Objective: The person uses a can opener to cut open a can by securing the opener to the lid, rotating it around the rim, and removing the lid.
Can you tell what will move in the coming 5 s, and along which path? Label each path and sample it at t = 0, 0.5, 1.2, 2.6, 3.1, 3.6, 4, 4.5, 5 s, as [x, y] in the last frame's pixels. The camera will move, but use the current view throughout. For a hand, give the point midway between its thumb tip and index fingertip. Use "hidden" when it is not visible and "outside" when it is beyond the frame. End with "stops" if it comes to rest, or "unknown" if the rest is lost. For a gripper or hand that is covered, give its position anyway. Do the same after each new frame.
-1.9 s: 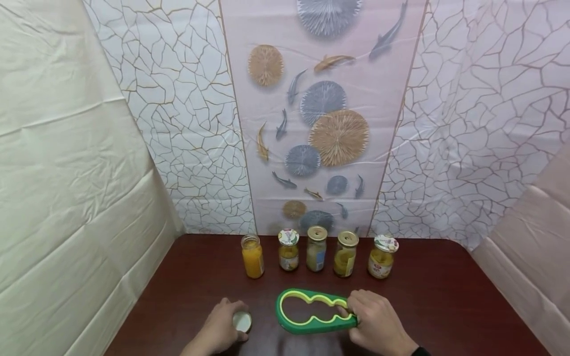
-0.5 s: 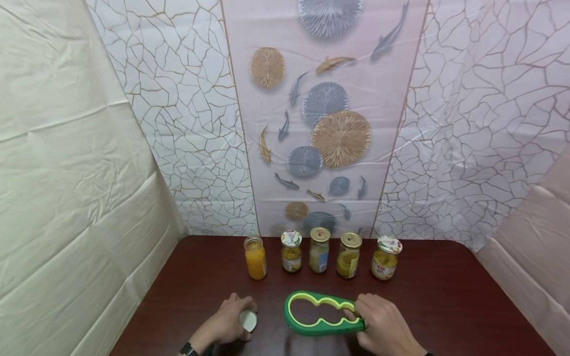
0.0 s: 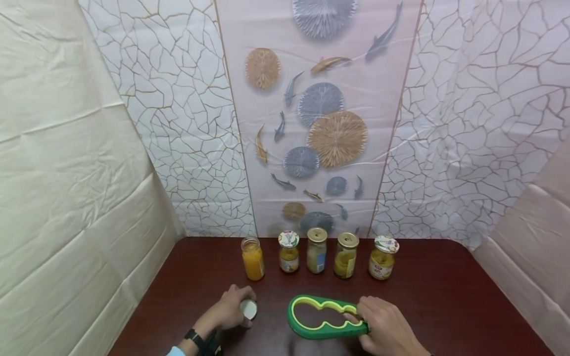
green and yellow jar opener: [331, 317] [333, 313] [334, 299] [336, 307] [338, 303] [334, 304] [336, 300] [339, 297] [343, 293]
small jar lid with white underside: [248, 309] [250, 297] [251, 296] [252, 302] [249, 298] stops
left hand: [261, 311] [262, 298] [263, 298] [271, 301] [274, 305] [277, 304] [276, 305] [279, 304] [287, 280]
right hand: [358, 320] [361, 318] [366, 313] [374, 314] [378, 316] [370, 315] [373, 312] [377, 309] [380, 307]

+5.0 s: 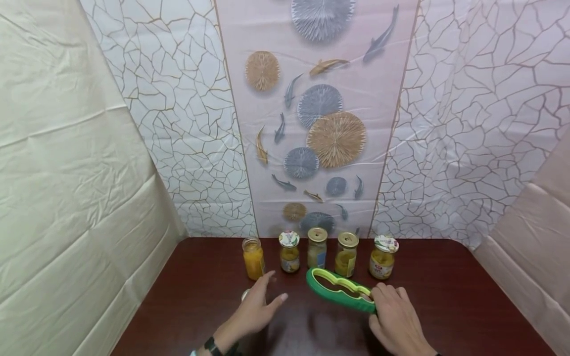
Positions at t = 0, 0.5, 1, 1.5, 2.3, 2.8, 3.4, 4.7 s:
green and yellow jar opener: [343, 292] [346, 291] [346, 290] [343, 289] [347, 285] [333, 278] [323, 272] [320, 278]
short glass jar of yellow fruit pieces: [289, 259] [289, 259] [289, 256] [289, 256] [290, 279] [299, 288] [310, 291] [309, 296]
white patterned jar lid: [289, 238] [289, 238] [289, 239] [288, 238] [290, 258] [308, 270] [317, 273] [318, 278]
left hand: [288, 279] [292, 256] [297, 247] [298, 246] [295, 264] [315, 280] [325, 279] [326, 284]
right hand: [380, 306] [383, 306] [383, 304] [380, 304] [382, 297] [366, 284] [363, 275] [352, 275]

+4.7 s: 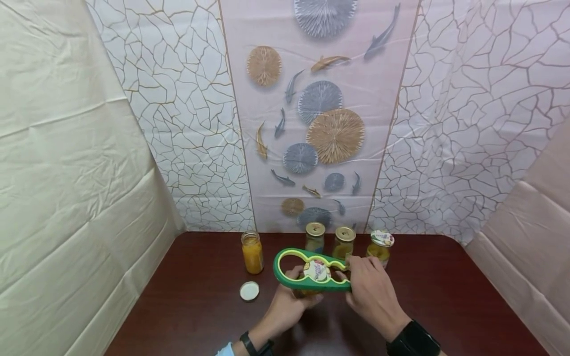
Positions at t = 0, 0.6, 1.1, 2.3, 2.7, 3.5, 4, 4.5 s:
green and yellow jar opener: [319, 271] [321, 282] [321, 296] [325, 297] [337, 293] [342, 295] [347, 299] [348, 302]
short glass jar of yellow fruit pieces: [308, 288] [308, 289] [308, 305] [311, 303] [297, 299] [291, 294] [292, 269] [290, 264]
white patterned jar lid: [317, 271] [321, 281] [322, 294] [326, 295] [338, 291] [342, 294] [348, 298] [349, 301]
left hand: [324, 277] [324, 286] [323, 300] [323, 301] [308, 294] [304, 287] [303, 264] [302, 258]
right hand: [349, 268] [353, 280] [348, 285] [355, 285] [369, 286] [371, 290] [376, 293] [378, 297]

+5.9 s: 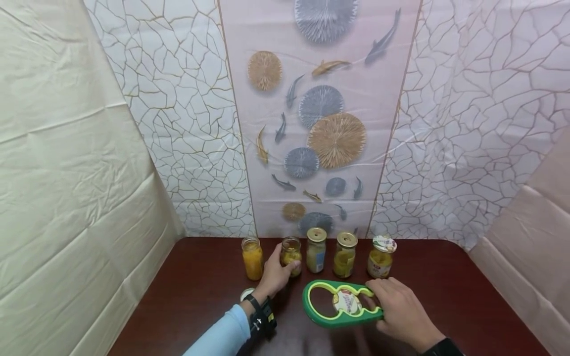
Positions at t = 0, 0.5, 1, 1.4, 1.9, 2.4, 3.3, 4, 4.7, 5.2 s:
green and yellow jar opener: [346, 303] [348, 307] [347, 304] [347, 304] [347, 304] [351, 306] [341, 315] [328, 325] [328, 321] [351, 299]
white patterned jar lid: [347, 302] [348, 307] [348, 303] [347, 303] [347, 303] [352, 306] [342, 314] [329, 325] [329, 320] [315, 321]
left hand: [298, 249] [298, 248] [298, 248] [298, 248] [294, 257] [297, 285] [316, 306] [342, 310] [345, 304] [327, 304]
right hand: [374, 297] [378, 302] [377, 299] [377, 299] [378, 299] [379, 303] [368, 308] [356, 319] [356, 313] [371, 293]

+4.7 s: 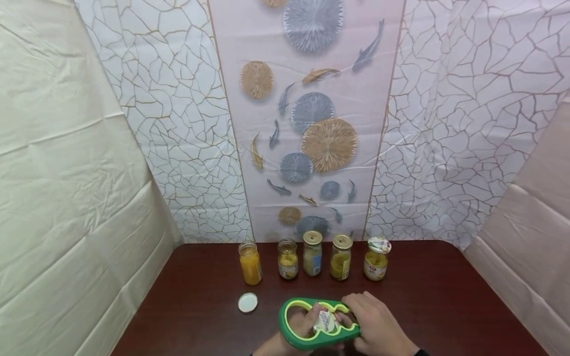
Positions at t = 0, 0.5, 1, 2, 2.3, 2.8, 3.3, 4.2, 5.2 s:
green and yellow jar opener: [324, 322] [346, 300] [360, 290] [361, 289] [363, 290] [364, 290] [357, 291] [353, 286] [351, 288]
white patterned jar lid: [325, 321] [311, 322] [287, 320] [285, 304] [285, 303] [286, 307] [288, 312] [288, 311] [288, 304]
left hand: [340, 304] [323, 306] [297, 305] [299, 297] [301, 301] [297, 308] [296, 318] [296, 317] [299, 305]
right hand: [352, 314] [366, 294] [388, 293] [390, 301] [393, 302] [391, 300] [384, 300] [378, 296] [377, 297]

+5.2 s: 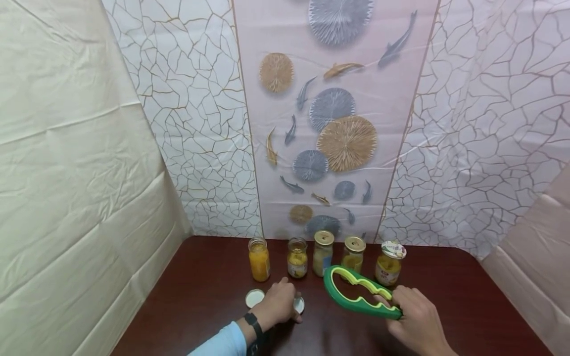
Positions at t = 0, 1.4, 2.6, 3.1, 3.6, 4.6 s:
green and yellow jar opener: [364, 294] [364, 299] [373, 291] [381, 287] [382, 289] [381, 292]
left hand: [308, 306] [308, 298] [305, 293] [302, 301] [302, 300] [327, 263]
right hand: [392, 304] [393, 312] [408, 308] [413, 307] stops

